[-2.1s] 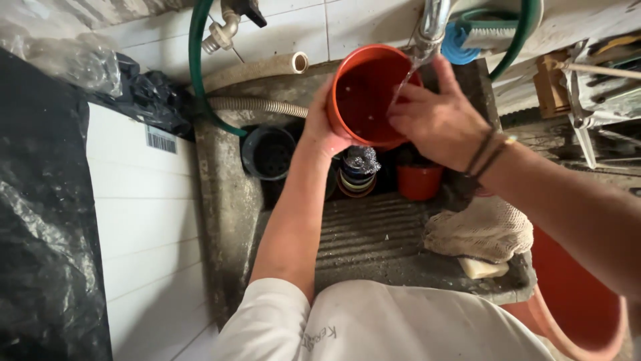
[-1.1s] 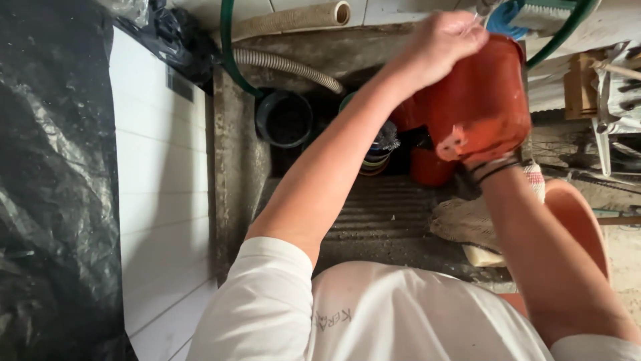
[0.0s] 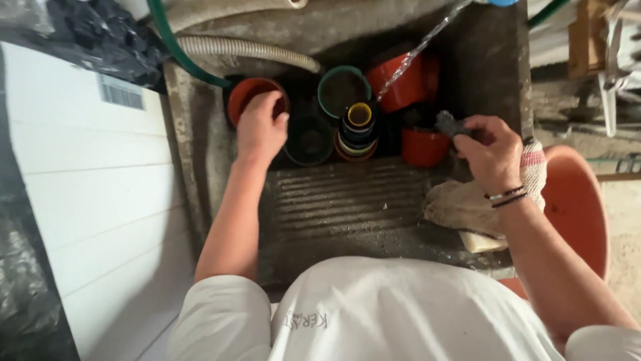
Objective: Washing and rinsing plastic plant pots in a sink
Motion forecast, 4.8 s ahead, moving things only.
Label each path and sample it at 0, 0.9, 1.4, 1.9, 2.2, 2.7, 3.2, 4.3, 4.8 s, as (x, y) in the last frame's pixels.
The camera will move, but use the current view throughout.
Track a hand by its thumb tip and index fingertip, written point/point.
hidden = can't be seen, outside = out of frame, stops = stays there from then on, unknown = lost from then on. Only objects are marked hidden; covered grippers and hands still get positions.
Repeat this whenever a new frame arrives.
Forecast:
steel wool scourer: (451, 125) (437, 125) (420, 101) (395, 79) (404, 80) (391, 56) (460, 62) (415, 91) (460, 88)
red plastic plant pot: (431, 76) (431, 76) (431, 76) (431, 76) (431, 76) (431, 76) (431, 76) (422, 67) (425, 50)
red pot with black liner: (397, 80) (397, 80) (397, 80) (397, 80) (397, 80) (391, 84) (427, 51) (371, 62) (371, 62)
green-rimmed plastic pot: (344, 92) (341, 91) (337, 86) (321, 85) (327, 82) (330, 89) (331, 90) (330, 89) (315, 91)
left hand: (285, 114)/(278, 92) (325, 87)/(329, 79) (324, 116)/(333, 114) (318, 106)/(322, 109) (316, 114)/(318, 113) (315, 124)/(321, 121) (314, 123)/(324, 117) (321, 109)/(323, 99) (365, 87)/(358, 47)
right hand: (459, 138)/(466, 123) (443, 140)/(433, 107) (427, 120)/(422, 87) (402, 98)/(397, 68) (408, 98)/(405, 67) (399, 74)/(397, 57) (460, 76)/(471, 60) (413, 95)/(420, 84) (475, 108)/(474, 86)

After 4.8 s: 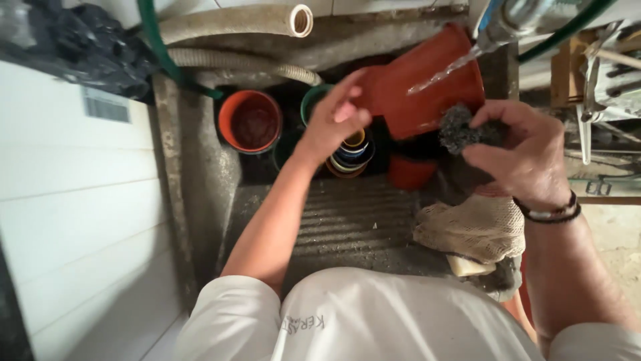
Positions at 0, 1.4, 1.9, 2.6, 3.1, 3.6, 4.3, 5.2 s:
steel wool scourer: (464, 129) hidden (429, 65) (418, 73) (454, 65) (427, 63) (423, 76) (425, 89)
red plastic plant pot: (428, 85) (380, 89) (403, 118) (374, 82) (385, 129) (377, 110) (372, 113) (361, 110)
left hand: (366, 115)/(361, 74) (383, 116)/(397, 91) (366, 129)/(371, 85) (360, 93)/(396, 75) (353, 121)/(364, 96) (360, 87)/(343, 69) (349, 100)/(330, 78) (337, 97)/(317, 78)
right hand: (474, 145)/(474, 124) (391, 87)/(383, 60) (420, 48)/(420, 65) (433, 73)/(446, 37) (463, 59)/(459, 38) (418, 73)/(440, 41) (425, 78)/(434, 57) (422, 90)/(430, 77)

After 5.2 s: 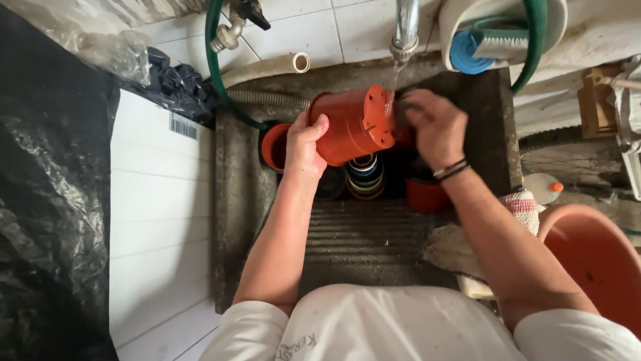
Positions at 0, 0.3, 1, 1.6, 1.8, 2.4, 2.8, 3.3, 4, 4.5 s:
steel wool scourer: (405, 110) (409, 112) (420, 114) hidden hidden hidden hidden hidden hidden (360, 135)
red plastic plant pot: (351, 125) (375, 126) (387, 122) (374, 103) (373, 102) (377, 106) (369, 108) (373, 103) (378, 101) (372, 101)
left hand: (332, 116)/(321, 105) (351, 108)/(355, 104) (404, 106)/(370, 83) (338, 71)/(361, 82) (332, 71)/(357, 78) (338, 75)/(363, 85) (329, 73)/(354, 81) stops
right hand: (404, 111)/(407, 101) (411, 120)/(401, 112) (420, 120)/(421, 101) (361, 130)/(358, 131) (359, 124)/(358, 123) (370, 132)/(365, 132) (357, 123)/(351, 122) (349, 122)/(345, 123) (366, 131)/(377, 126) (362, 138)/(351, 133)

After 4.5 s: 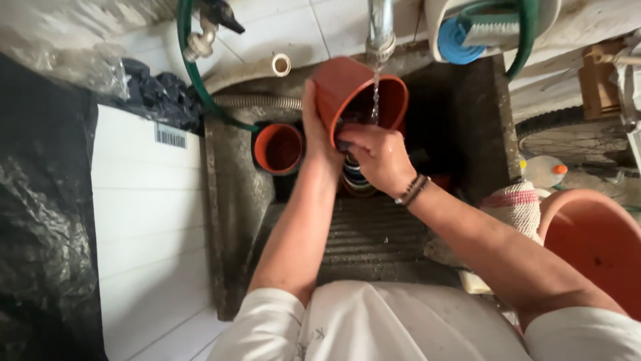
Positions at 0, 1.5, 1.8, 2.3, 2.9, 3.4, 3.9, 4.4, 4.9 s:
red plastic plant pot: (359, 100) (359, 103) (372, 110) (372, 115) (383, 112) (384, 101) (372, 100) (374, 108) (364, 103)
left hand: (312, 78)/(341, 81) (312, 76)/(340, 80) (330, 83)/(358, 90) (329, 87)/(352, 88) (347, 77)/(360, 83) (326, 88)/(351, 101) (336, 82)/(341, 77) (352, 67)/(348, 78) (336, 71)/(330, 77)
right hand: (350, 141)/(338, 137) (348, 136)/(334, 134) (358, 132)/(347, 127) (345, 117)/(327, 101) (358, 119)/(342, 97) (388, 90)/(364, 69) (387, 73)/(352, 63) (335, 110)/(336, 93) (333, 107)/(328, 94)

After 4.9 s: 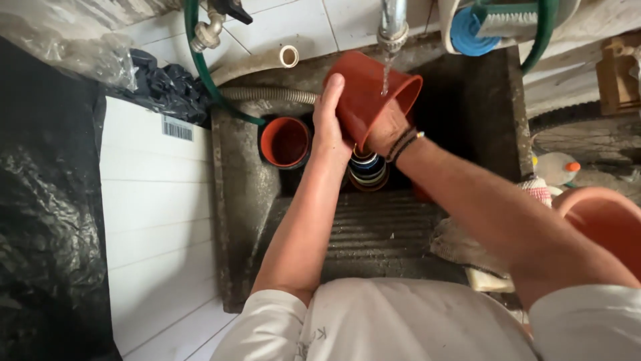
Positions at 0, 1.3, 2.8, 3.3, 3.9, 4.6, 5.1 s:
steel wool scourer: hidden hidden (398, 89) (381, 111) (394, 108) (404, 92) (393, 145)
red plastic plant pot: (373, 98) (353, 100) (351, 118) (351, 146) (350, 118) (356, 126) (336, 104)
left hand: (345, 66)/(339, 72) (304, 83)/(340, 83) (323, 108)/(320, 82) (301, 102)/(338, 108) (322, 113)/(320, 79) (311, 98)/(325, 96) (286, 99)/(311, 91)
right hand: (341, 102)/(337, 88) (333, 128)/(331, 131) (383, 91)/(396, 85) (372, 115)/(374, 95) (379, 109)/(384, 116) (383, 91)/(391, 80) (390, 141)/(392, 131)

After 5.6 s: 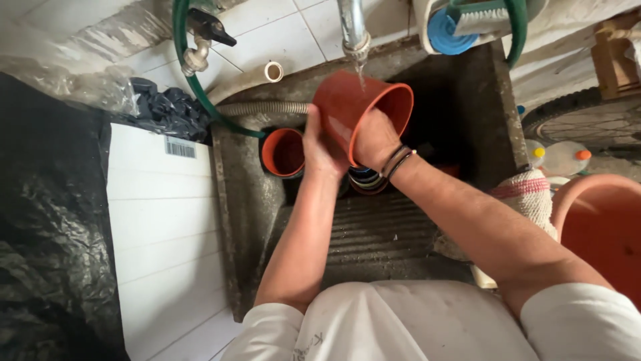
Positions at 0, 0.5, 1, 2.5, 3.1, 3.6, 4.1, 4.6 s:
steel wool scourer: hidden hidden hidden hidden hidden (338, 139) (428, 119) (347, 99)
red plastic plant pot: (363, 115) (356, 108) (365, 112) (357, 109) (363, 110) (363, 114) (340, 106) (359, 112)
left hand: (313, 99)/(341, 94) (320, 76)/(332, 79) (325, 75)/(342, 82) (313, 82)/(340, 85) (314, 88)/(344, 88) (315, 79)/(342, 82) (298, 84)/(328, 80) (310, 96)/(334, 94)
right hand: (328, 131)/(329, 99) (329, 115)/(330, 86) (321, 112)/(323, 87) (325, 130)/(325, 113) (315, 111)/(314, 96) (327, 113)/(324, 101) (436, 121)/(428, 106) (343, 109)/(338, 94)

